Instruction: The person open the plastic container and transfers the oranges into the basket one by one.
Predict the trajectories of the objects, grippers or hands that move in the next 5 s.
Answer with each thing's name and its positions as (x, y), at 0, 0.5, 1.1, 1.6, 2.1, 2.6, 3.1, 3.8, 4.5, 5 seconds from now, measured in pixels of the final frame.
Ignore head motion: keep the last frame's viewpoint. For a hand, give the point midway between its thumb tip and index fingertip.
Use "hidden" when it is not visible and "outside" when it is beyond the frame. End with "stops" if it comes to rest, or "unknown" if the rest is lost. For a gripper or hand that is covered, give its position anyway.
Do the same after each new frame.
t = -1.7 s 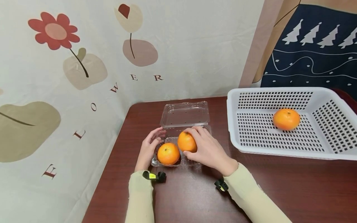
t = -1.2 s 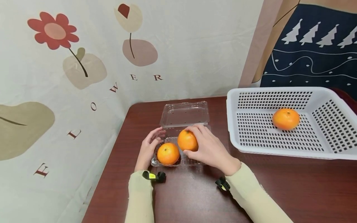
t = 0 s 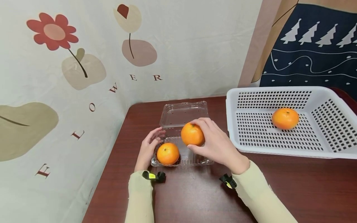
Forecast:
orange: (192, 134) (198, 129) (203, 126) (209, 123) (218, 123) (225, 126) (233, 124) (236, 122) (235, 115) (237, 112)
right hand: (185, 136) (190, 130) (195, 127) (202, 124) (209, 124) (217, 126) (226, 125) (227, 123) (226, 116) (229, 114)

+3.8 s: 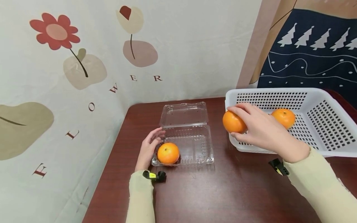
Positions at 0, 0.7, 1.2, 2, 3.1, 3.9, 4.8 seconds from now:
orange: (235, 121) (234, 115) (236, 112) (244, 106) (248, 104) (248, 106) (247, 111)
right hand: (226, 123) (225, 116) (228, 114) (236, 107) (240, 105) (240, 106) (240, 110)

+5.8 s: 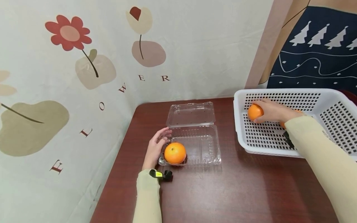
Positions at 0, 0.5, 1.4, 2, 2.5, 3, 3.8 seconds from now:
right hand: (249, 113) (249, 112) (257, 104) (249, 100) (242, 103) (233, 110) (213, 120)

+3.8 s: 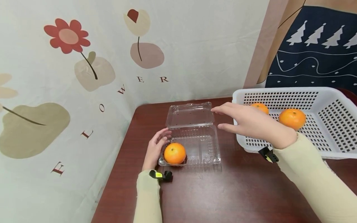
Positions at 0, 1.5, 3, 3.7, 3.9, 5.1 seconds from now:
right hand: (211, 120) (181, 138) (170, 156) (169, 156) (170, 154) (173, 157)

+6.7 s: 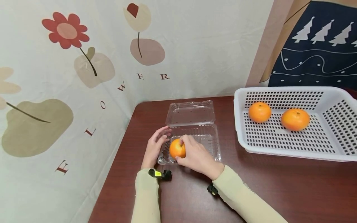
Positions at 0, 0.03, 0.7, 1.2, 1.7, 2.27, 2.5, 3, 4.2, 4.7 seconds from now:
orange: (179, 149) (179, 149) (182, 144) (179, 145) (181, 142) (184, 138) (185, 137) (190, 134) (203, 123) (211, 118)
right hand: (174, 152) (174, 152) (175, 144) (171, 146) (174, 142) (177, 138) (178, 138) (182, 134) (195, 123) (204, 118)

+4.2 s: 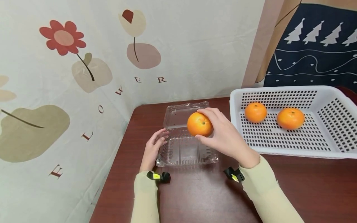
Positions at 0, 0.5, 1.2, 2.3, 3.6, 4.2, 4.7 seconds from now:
orange: (200, 125) (208, 120) (214, 119) (229, 113) (240, 112) (247, 114) (255, 116)
right hand: (192, 125) (201, 120) (206, 118) (222, 111) (233, 109) (239, 110) (246, 113)

